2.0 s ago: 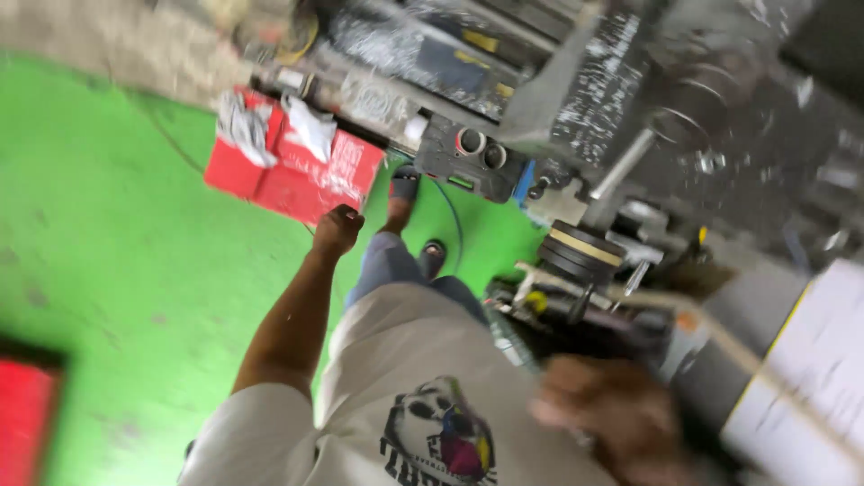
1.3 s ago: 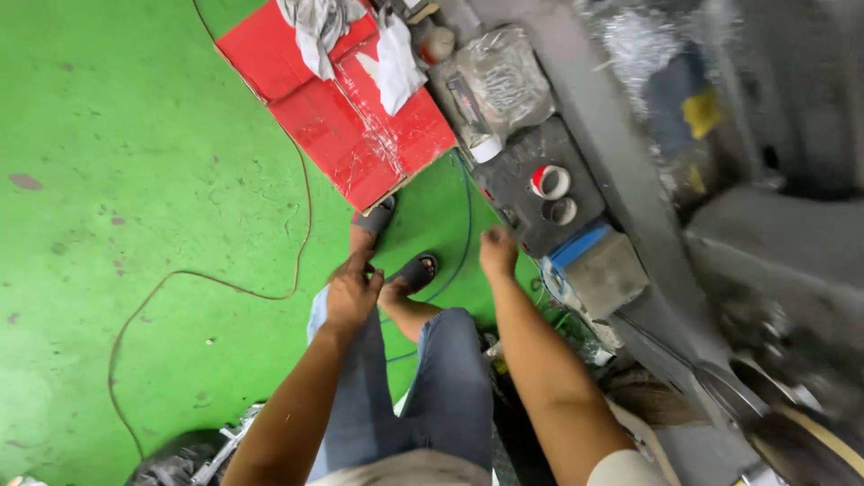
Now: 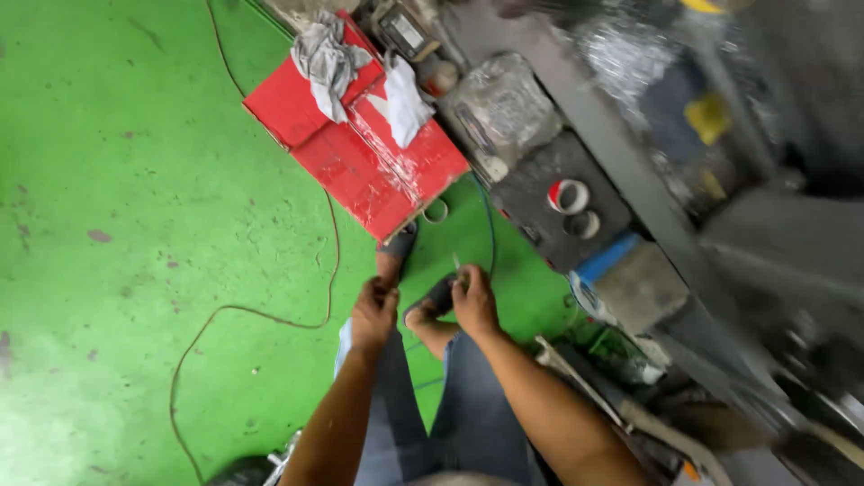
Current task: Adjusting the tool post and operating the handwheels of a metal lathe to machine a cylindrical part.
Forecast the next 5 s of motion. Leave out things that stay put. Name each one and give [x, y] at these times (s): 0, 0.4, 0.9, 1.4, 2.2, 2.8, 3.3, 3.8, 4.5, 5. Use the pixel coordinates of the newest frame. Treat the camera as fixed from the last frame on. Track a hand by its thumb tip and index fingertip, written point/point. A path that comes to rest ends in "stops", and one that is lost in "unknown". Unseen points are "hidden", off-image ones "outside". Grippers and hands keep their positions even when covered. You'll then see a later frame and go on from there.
small green-handled screwdriver: [458, 267] [585, 481] outside outside hidden hidden hidden hidden hidden hidden
left hand: [397, 289]/[384, 280] [353, 388]/[327, 362] [395, 370]/[371, 335] [448, 308]/[434, 267] [618, 243]/[614, 210] unknown
right hand: [459, 281]/[463, 268] outside/[594, 462] outside outside unknown

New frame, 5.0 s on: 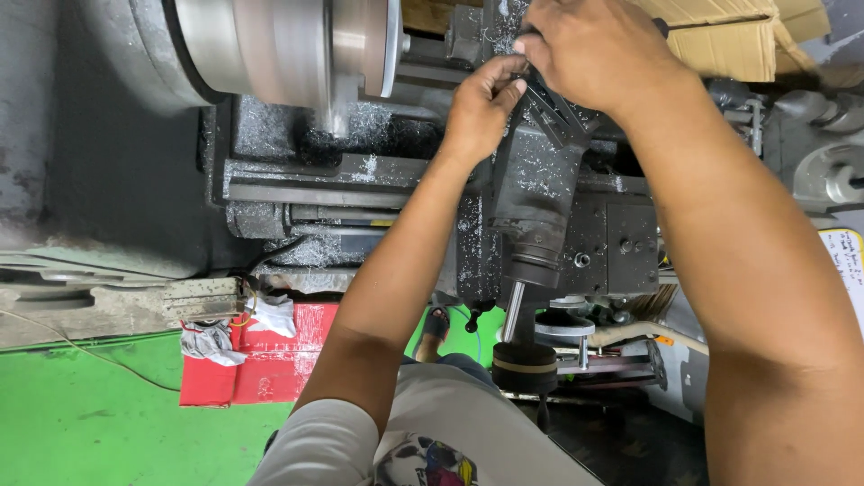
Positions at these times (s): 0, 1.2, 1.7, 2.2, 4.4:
left hand: [522, 87]/[529, 62] [521, 85]/[532, 67] [528, 78]/[538, 68] [525, 82]/[538, 65] [525, 83]/[538, 79]
right hand: [523, 44]/[537, 29] [551, 52]/[539, 47] [528, 72]/[545, 35] [547, 69]/[548, 53] [525, 65]/[540, 48]

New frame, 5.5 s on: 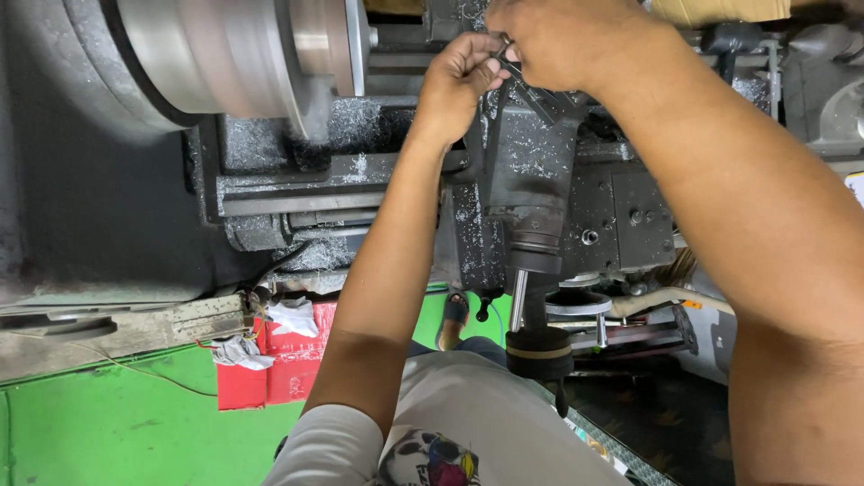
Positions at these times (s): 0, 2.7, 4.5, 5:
left hand: [497, 64]/[507, 48] [492, 54]/[501, 43] [368, 100]/[365, 75] [436, 347]/[403, 333]
right hand: [531, 57]/[514, 43] [493, 56]/[508, 62] outside [758, 351]/[770, 341]

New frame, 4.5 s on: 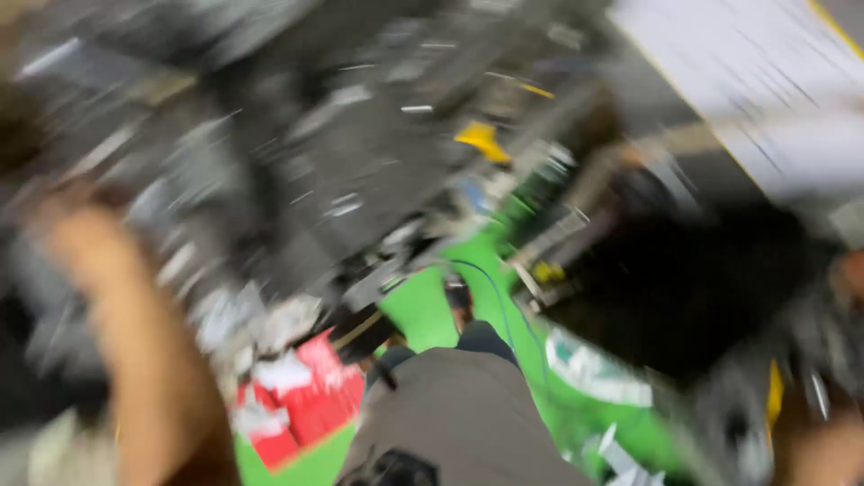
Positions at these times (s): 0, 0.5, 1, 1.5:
lathe tool post with locking lever: [109, 126] [109, 126] [62, 91] [75, 81]
left hand: [94, 215]/[81, 195] [243, 405]/[220, 404] unknown
right hand: [793, 372]/[816, 373] [394, 293]/[386, 280] [52, 121]/[41, 115] [115, 132]/outside

